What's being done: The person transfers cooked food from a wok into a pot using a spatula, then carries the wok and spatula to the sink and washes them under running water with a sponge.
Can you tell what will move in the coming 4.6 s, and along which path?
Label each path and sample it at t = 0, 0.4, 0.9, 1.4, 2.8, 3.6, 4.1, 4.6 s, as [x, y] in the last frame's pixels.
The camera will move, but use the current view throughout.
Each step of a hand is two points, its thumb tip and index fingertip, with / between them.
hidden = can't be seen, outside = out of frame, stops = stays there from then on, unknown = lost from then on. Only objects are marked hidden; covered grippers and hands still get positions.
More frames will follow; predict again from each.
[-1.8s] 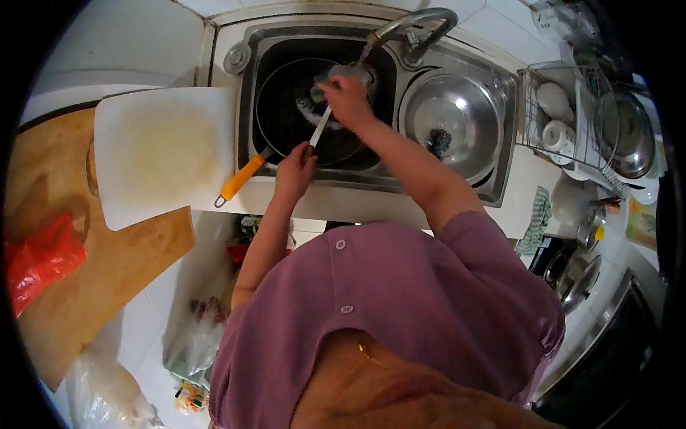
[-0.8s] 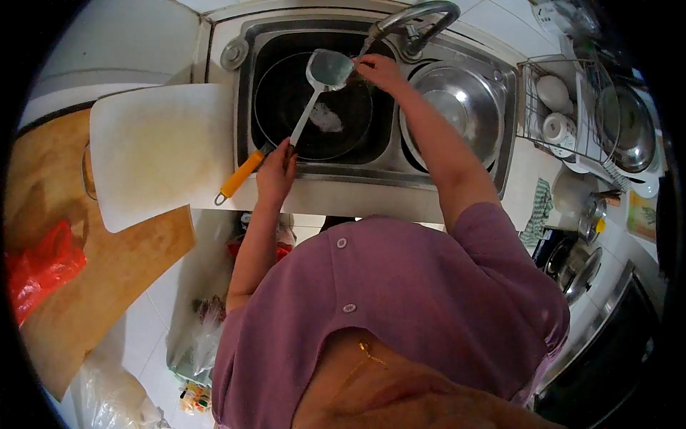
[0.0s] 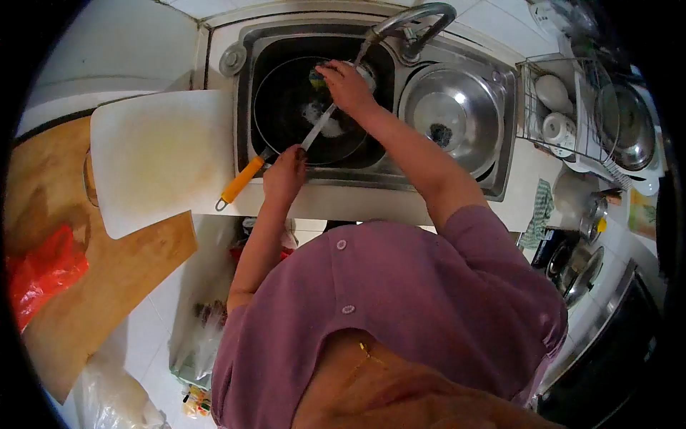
yellow-green sponge: [318, 77] [353, 57] [352, 59] [335, 86] [345, 62] [355, 51] [331, 76] [335, 60]
left hand: [302, 160]/[297, 149] [296, 164]/[291, 149] [308, 151]/[303, 134] [309, 147]/[297, 131] [317, 161]/[311, 145] [305, 163]/[296, 147] [314, 161]/[309, 146] [310, 148]/[300, 132]
right hand: [328, 80]/[319, 68] [358, 62]/[361, 49] [362, 63]/[358, 49] [344, 98]/[329, 84] [342, 71]/[345, 59] [360, 47]/[363, 47] [341, 83]/[332, 70] [337, 79]/[331, 69]

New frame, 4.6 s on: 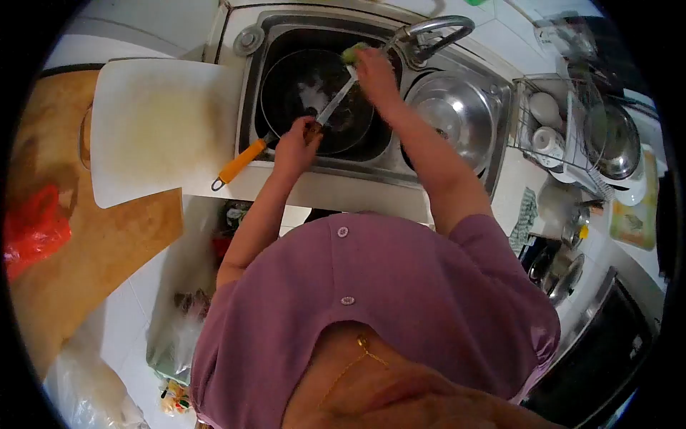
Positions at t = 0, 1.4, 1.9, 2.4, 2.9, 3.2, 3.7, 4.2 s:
metal spatula with wooden handle: [332, 105] [340, 124] [343, 123] [328, 112] [341, 122] [345, 123] [332, 116] [320, 122]
yellow-green sponge: [353, 54] [341, 94] [349, 69] [363, 85] [352, 74] [360, 50] [334, 83] [361, 70]
left hand: [319, 134]/[311, 117] [340, 146]/[336, 139] [342, 154]/[337, 142] [331, 143]/[320, 129] [348, 149]/[339, 139] [347, 152]/[343, 143] [339, 142]/[332, 132] [325, 144]/[321, 136]
right hand: [352, 71]/[348, 61] [348, 104]/[344, 94] [354, 77]/[350, 70] [362, 86]/[358, 85] [358, 67]/[353, 71] [357, 61]/[358, 56] [343, 92]/[340, 75] [358, 56]/[350, 54]

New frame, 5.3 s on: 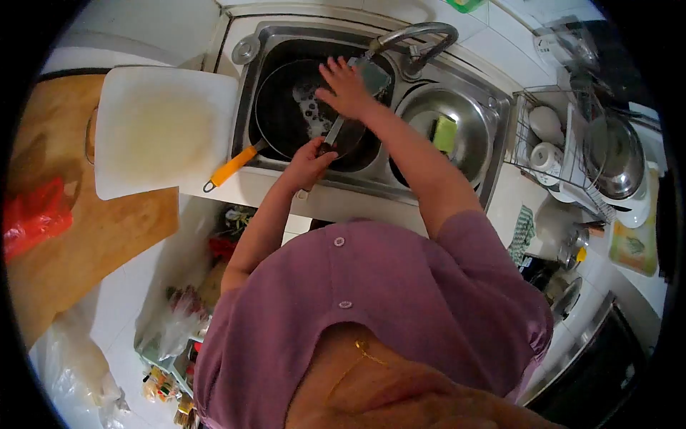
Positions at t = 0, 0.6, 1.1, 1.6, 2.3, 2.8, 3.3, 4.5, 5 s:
metal spatula with wooden handle: [337, 128] [310, 111] [345, 75] [350, 105] [381, 134] [341, 70] [340, 86] [314, 138] [343, 116]
left hand: [335, 154]/[335, 148] [284, 136]/[285, 124] [329, 110]/[321, 102] [346, 122]/[346, 120] [370, 66]/[359, 46] [346, 66]/[355, 68] [337, 69]/[347, 73] [335, 135]/[339, 125] [238, 140]/[240, 129]
right hand: [319, 95]/[323, 69] [358, 49]/[349, 53] [310, 97]/[311, 91] [348, 110]/[339, 116] [390, 154]/[386, 163] [360, 68]/[346, 81] [375, 113]/[374, 105] [367, 132]/[361, 108] [373, 124]/[365, 113]

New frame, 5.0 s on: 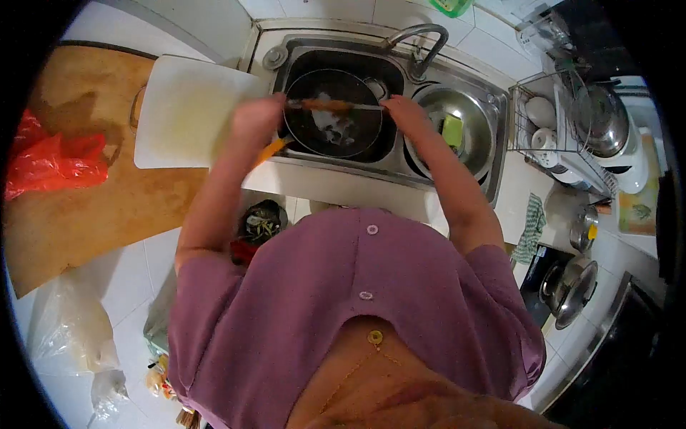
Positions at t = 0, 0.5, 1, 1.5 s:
metal spatula with wooden handle: [362, 106] [338, 86] [203, 42] [298, 63]
left hand: [277, 112]/[279, 105] [322, 92]/[330, 75] [168, 40]/[155, 37] [323, 70]/[323, 66]
right hand: [388, 111]/[380, 103] [352, 100]/[352, 93] [457, 109]/[450, 82] [439, 223]/[456, 204]

